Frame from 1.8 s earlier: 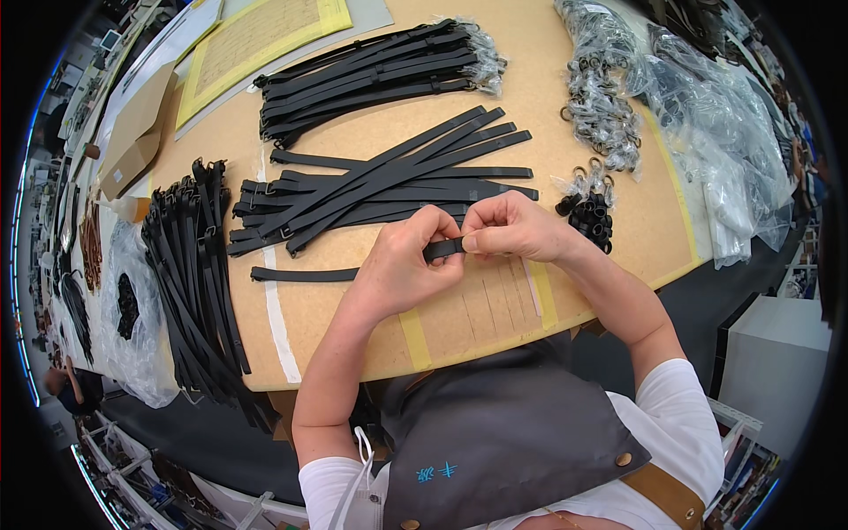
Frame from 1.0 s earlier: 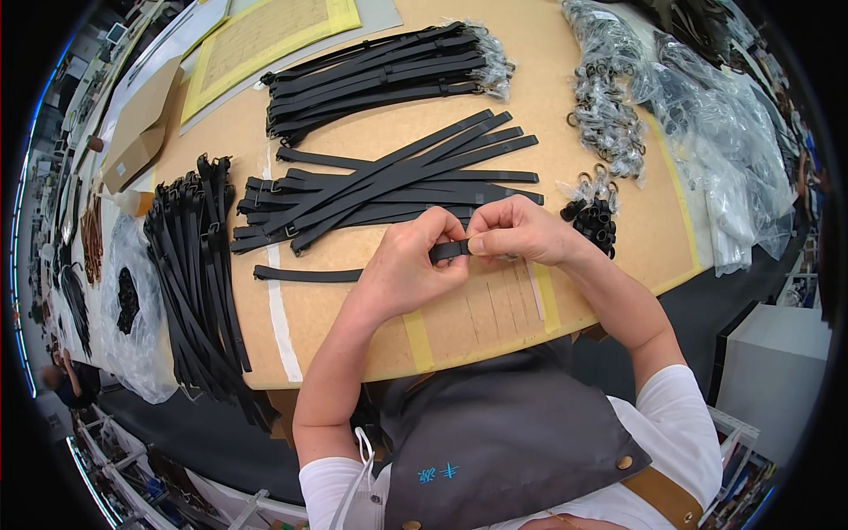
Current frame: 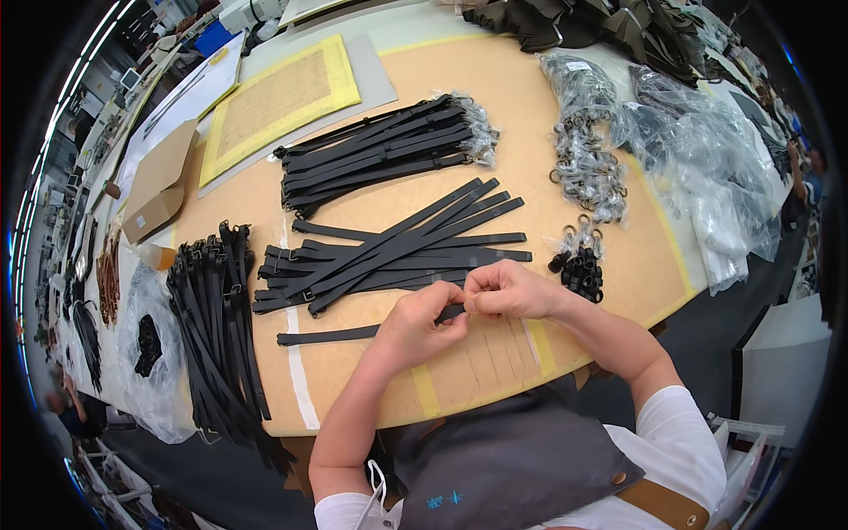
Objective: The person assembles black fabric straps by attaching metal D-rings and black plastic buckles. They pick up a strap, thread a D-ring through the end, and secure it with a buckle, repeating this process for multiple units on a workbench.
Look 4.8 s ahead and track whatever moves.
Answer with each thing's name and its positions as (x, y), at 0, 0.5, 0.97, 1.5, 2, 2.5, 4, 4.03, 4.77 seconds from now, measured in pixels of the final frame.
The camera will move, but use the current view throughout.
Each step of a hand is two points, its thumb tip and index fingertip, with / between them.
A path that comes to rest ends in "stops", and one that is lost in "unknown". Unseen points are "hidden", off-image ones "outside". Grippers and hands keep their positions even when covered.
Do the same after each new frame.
black strap with buckle: (382, 330) (378, 330) (377, 331) (376, 330) (395, 308) (367, 178) hidden hidden hidden
black strap with buckle: (415, 245) (415, 245) (415, 245) (415, 245) (415, 245) (415, 245) (414, 240) (415, 242) (359, 292)
left hand: (464, 317)/(460, 298) (467, 316)/(463, 298) (466, 315)/(460, 299) (466, 317)/(460, 302) (445, 318)/(439, 291) (309, 219)/(304, 198) (374, 273)/(367, 260) (370, 276)/(363, 262) (420, 262)/(408, 242)
right hand: (471, 305)/(474, 311) (471, 305)/(477, 309) (461, 305)/(471, 308) (465, 307)/(475, 319) (477, 289)/(503, 301) (470, 153)/(479, 155) (506, 208)/(506, 198) (506, 209)/(507, 200) (447, 312)/(467, 287)

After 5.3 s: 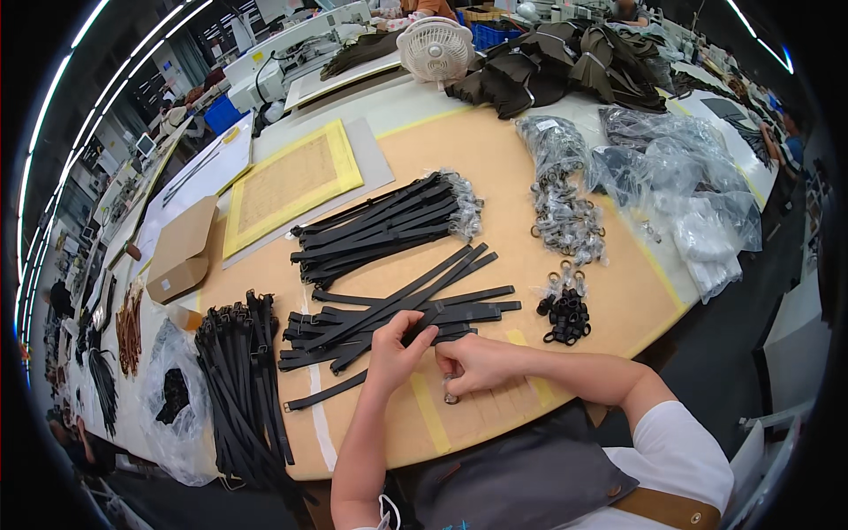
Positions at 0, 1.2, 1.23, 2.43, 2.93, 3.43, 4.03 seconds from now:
plastic-wrapped metal ring clasp: (450, 390) (456, 305) (460, 305) (465, 363) stops
left hand: (432, 328)/(424, 321) (435, 333)/(427, 318) (436, 333)/(428, 319) (448, 340)/(439, 324) (450, 339)/(442, 323) (454, 344)/(449, 332) (455, 342)/(447, 320)
right hand: (452, 388)/(454, 371) (468, 299)/(460, 293) (469, 299)/(462, 293) (532, 310)/(528, 302) (448, 322)/(439, 321) (454, 322)/(454, 324) (455, 321)/(453, 323)

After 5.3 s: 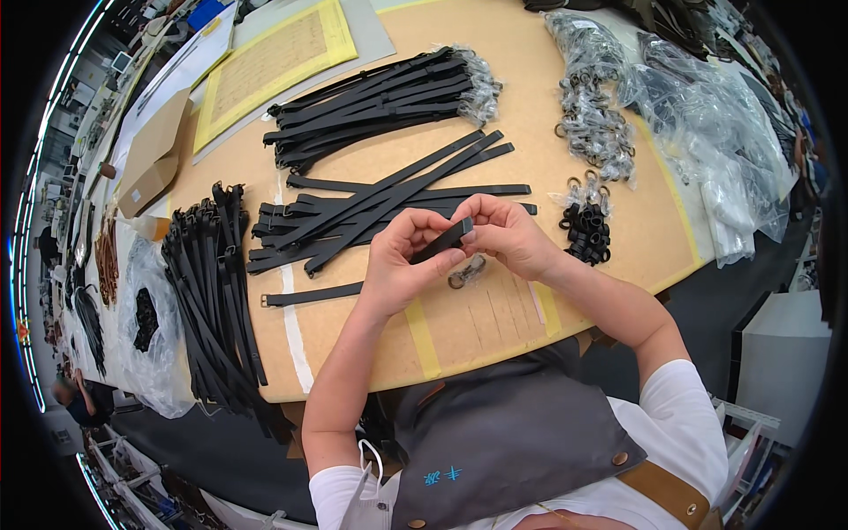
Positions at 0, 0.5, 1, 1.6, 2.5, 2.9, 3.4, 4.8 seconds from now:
black strap with buckle: (370, 285) (363, 280) (364, 269) (363, 269) (361, 270) (358, 274) (360, 268) (365, 285)
plastic-wrapped metal ring clasp: (465, 273) (465, 273) (465, 273) (465, 273) (465, 273) (464, 275) (466, 226) (469, 262)
small black keeper loop: (472, 228) (465, 217) (466, 211) (462, 220) (455, 215) hidden hidden hidden
left hand: (459, 256)/(447, 227) (441, 245)/(430, 216) (440, 238)/(434, 217) (440, 241)/(435, 221) (440, 236)/(434, 215) (440, 235)/(429, 213) (428, 236)/(418, 216) (455, 273)/(453, 259)
right hand: (464, 239)/(456, 223) (475, 205)/(456, 203) (478, 200)/(460, 199) (471, 211)/(455, 206) (466, 212)/(467, 207) (463, 258)/(459, 226) (470, 235)/(467, 220) (463, 266)/(456, 264)

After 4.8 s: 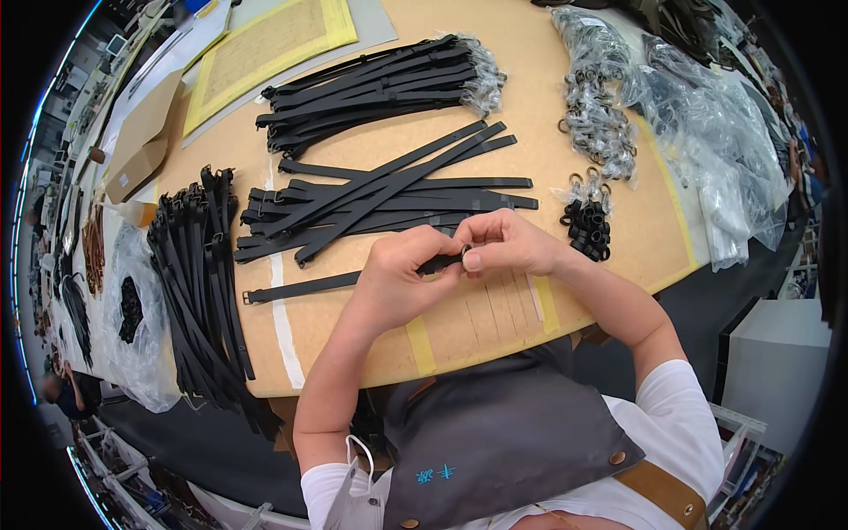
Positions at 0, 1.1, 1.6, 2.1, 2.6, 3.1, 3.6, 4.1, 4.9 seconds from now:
black strap with buckle: (360, 277) (362, 283) (360, 283) (363, 280) (356, 278) (362, 283) (368, 272) (369, 266) (382, 256)
left hand: (455, 266)/(454, 252) (451, 262)/(446, 248) (452, 264)/(447, 250) (457, 267)/(454, 252) (465, 269)/(463, 252) (466, 269)/(464, 240) (476, 268)/(472, 245) (468, 257)/(463, 237) (377, 275)/(368, 239)
right hand: (464, 260)/(456, 257) (463, 254)/(470, 262) (463, 258)/(472, 262) (465, 260)/(474, 262) (474, 250)/(485, 253) (478, 245)/(454, 235) (489, 234)/(473, 230) (489, 220)/(478, 219) (486, 229)/(521, 227)

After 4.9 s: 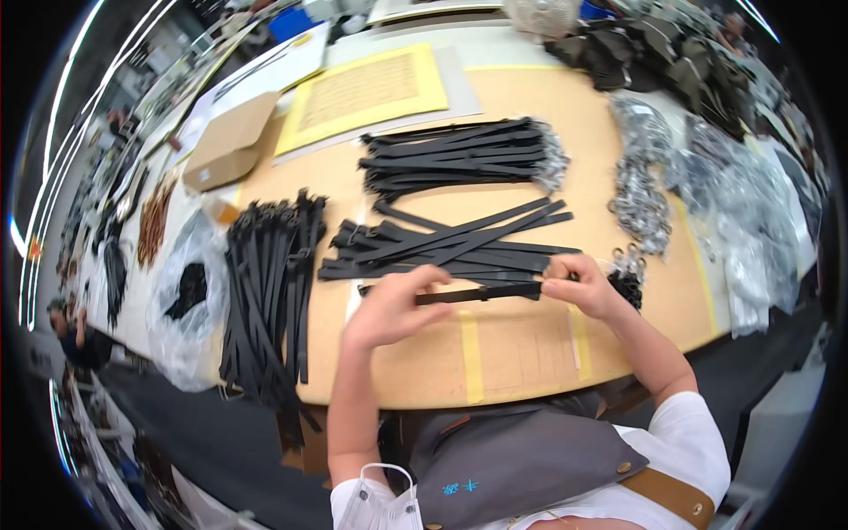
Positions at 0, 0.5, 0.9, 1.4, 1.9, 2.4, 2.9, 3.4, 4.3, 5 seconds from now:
black strap with buckle: (457, 295) (467, 166) hidden hidden hidden hidden hidden hidden hidden hidden
black strap with buckle: (452, 233) (452, 233) (452, 233) (456, 235) (450, 221) (434, 320) (460, 310) (455, 305) (458, 308) (458, 297)
small black keeper loop: hidden hidden hidden hidden hidden hidden hidden hidden (621, 273) (554, 265)
left hand: (451, 310)/(447, 280) (426, 182)/(418, 147) (425, 177)/(418, 138) (457, 235)/(449, 230) (450, 224)/(440, 224) (518, 314)/(512, 291) (536, 302)/(532, 286) (528, 297)/(524, 280) (530, 300)/(526, 284) (519, 289)/(513, 274)
right hand: (543, 284)/(569, 286) (524, 166)/(528, 136) (512, 172)/(505, 139) (528, 219)/(526, 211) (526, 206)/(530, 198) (526, 298)/(528, 296) (604, 299)/(611, 290) (611, 296)/(613, 290) (621, 277)/(623, 266) (563, 275)/(565, 254)

